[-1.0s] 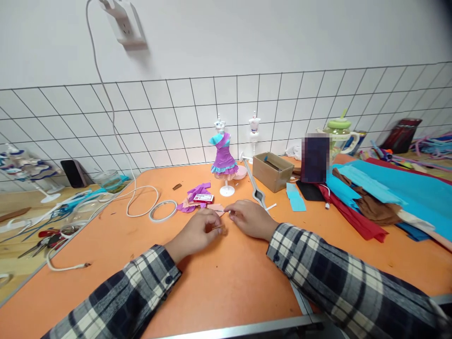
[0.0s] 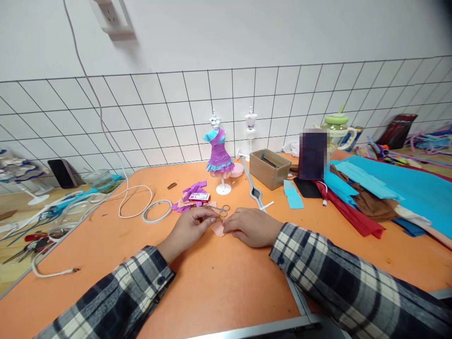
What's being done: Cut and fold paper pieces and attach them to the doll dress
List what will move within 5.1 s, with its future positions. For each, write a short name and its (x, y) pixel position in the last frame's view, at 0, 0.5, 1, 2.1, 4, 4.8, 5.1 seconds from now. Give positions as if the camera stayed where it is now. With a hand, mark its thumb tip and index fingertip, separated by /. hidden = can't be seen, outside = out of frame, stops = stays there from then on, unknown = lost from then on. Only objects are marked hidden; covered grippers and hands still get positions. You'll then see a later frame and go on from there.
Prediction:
small pink paper piece: (218, 228) (227, 223) (226, 214) (225, 219) (218, 218) stops
left hand: (215, 219)/(220, 220) (221, 233)/(228, 233) (224, 233)/(230, 232) (221, 234)/(229, 233) (224, 240)/(224, 246) (223, 239)/(225, 242) (224, 239)/(226, 240)
right hand: (234, 233)/(224, 235) (233, 224)/(227, 222) (237, 217)/(226, 218) (226, 212)/(225, 211) (233, 242)/(228, 245) (230, 235)/(231, 239) (230, 235)/(231, 240)

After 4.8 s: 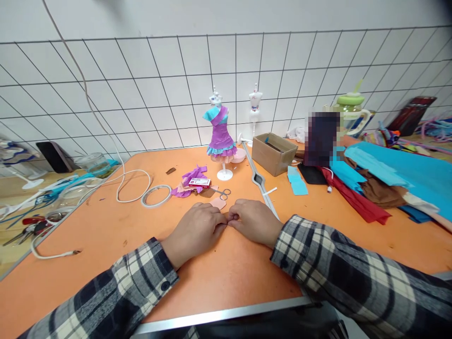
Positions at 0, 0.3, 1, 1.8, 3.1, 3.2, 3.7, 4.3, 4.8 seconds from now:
small pink paper piece: (218, 202) (218, 202) (218, 202) (218, 202) (218, 202) (218, 202) (218, 202) (229, 209) (227, 210)
small brown paper piece: (228, 218) (228, 217) (228, 218) (228, 218) (229, 218) (229, 218) (227, 221) (227, 227) (230, 222)
right hand: (231, 221)/(232, 224) (231, 220)/(232, 225) (231, 220)/(232, 226) (232, 219)/(233, 225) (233, 220)/(231, 222) (233, 219)/(232, 224) (232, 218)/(223, 210) (241, 211)/(235, 216) (231, 213)/(227, 215)

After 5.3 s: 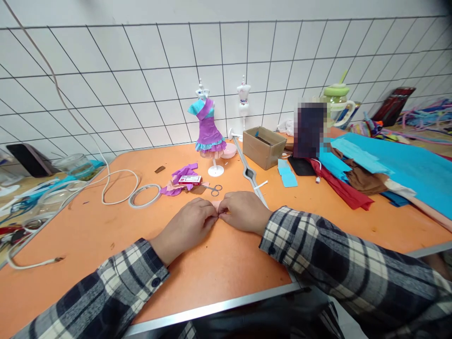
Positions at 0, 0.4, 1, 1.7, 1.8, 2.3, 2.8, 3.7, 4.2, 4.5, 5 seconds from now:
small pink paper piece: (217, 207) (218, 212) (218, 213) (219, 213) (218, 213) (220, 214) (219, 212) (218, 209) (216, 207) (213, 198) (212, 197)
small brown paper piece: (219, 217) hidden hidden hidden hidden hidden hidden hidden (212, 211) (211, 208) (209, 202)
left hand: (214, 217)/(218, 221) (216, 215)/(218, 216) (214, 215)/(219, 219) (217, 216)/(220, 218) (215, 216)/(219, 220) (216, 214)/(219, 218) (216, 215)/(219, 217) (216, 215)/(218, 214) (210, 210)/(210, 215) (211, 204)/(210, 208) (211, 203)/(208, 209)
right hand: (222, 213)/(221, 215) (221, 213)/(222, 216) (223, 213)/(221, 214) (224, 213)/(224, 216) (224, 213)/(223, 215) (224, 213)/(224, 216) (224, 213)/(224, 216) (218, 212)/(220, 209) (237, 189)/(234, 183) (263, 196)/(261, 196) (255, 194)/(255, 197)

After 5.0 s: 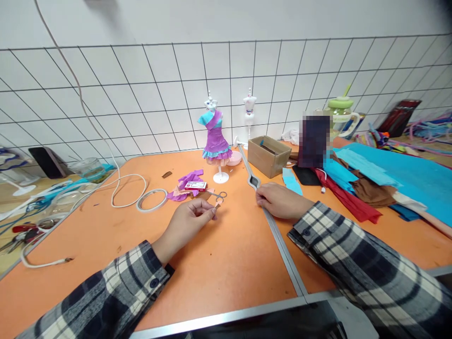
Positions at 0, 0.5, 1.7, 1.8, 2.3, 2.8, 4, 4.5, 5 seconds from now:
small pink paper piece: (218, 203) (223, 206) (224, 205) (224, 205) (234, 236) (233, 231) (225, 211) (228, 204) (228, 211)
small brown paper piece: (215, 208) (220, 212) (222, 210) (223, 211) hidden hidden hidden (226, 213) hidden
left hand: (217, 210)/(213, 215) (222, 211)/(220, 215) (222, 207)/(222, 210) (221, 208)/(221, 211) (220, 234)/(231, 238) (228, 233)/(230, 235) (219, 215)/(218, 217) (227, 214)/(228, 213) (226, 212)/(225, 217)
right hand: (260, 202)/(260, 205) (224, 218)/(225, 219) (225, 212)/(226, 211) (227, 213)/(227, 210) (229, 229)/(230, 228) (231, 225)/(231, 229) (222, 215)/(225, 218) (226, 210)/(228, 215) (224, 213)/(229, 217)

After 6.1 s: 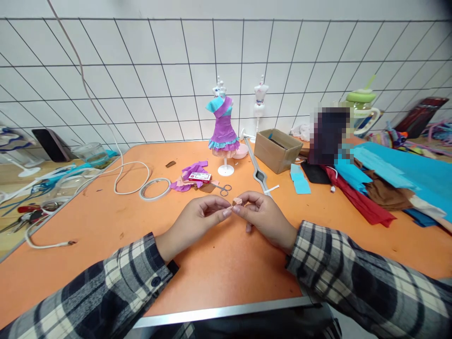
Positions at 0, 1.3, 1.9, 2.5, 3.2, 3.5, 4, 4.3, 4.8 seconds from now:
small pink paper piece: (237, 202) (236, 214) (237, 220) (239, 219) (232, 206) (237, 216) (230, 219) (234, 217) (237, 216)
left hand: (233, 210)/(232, 210) (235, 218)/(235, 220) (233, 219)/(234, 217) (231, 220)/(235, 220) (229, 210)/(227, 210) (235, 221)/(233, 220) (231, 213)/(232, 215) (235, 220)/(234, 223) (232, 218)/(234, 210)
right hand: (233, 208)/(234, 207) (240, 209)/(240, 212) (235, 214)/(236, 216) (234, 215)/(236, 218) (237, 209)/(232, 192) (241, 211)/(237, 213) (240, 210)/(239, 213) stops

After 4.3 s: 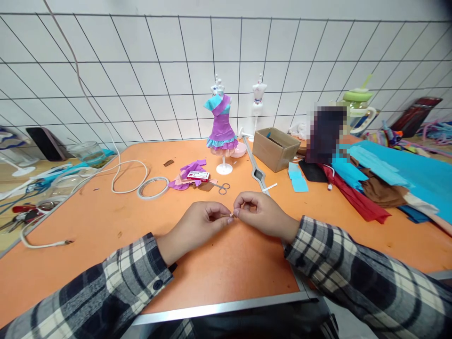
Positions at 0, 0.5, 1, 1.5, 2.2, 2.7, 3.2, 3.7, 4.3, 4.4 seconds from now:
left hand: (234, 218)/(233, 221) (230, 216)/(232, 208) (227, 208)/(229, 211) (229, 207)/(226, 209) (231, 211)/(230, 211) (233, 217)/(229, 221) (236, 214)/(234, 216) (234, 213)/(233, 213) (231, 215)/(229, 217) (231, 215)/(229, 218)
right hand: (235, 212)/(237, 213) (235, 210)/(237, 215) (231, 207)/(232, 206) (234, 204)/(231, 195) (234, 206)/(232, 206) (233, 214)/(229, 209) (235, 206)/(233, 210) (233, 207)/(233, 212) (237, 205)/(237, 208) (236, 205)/(235, 208)

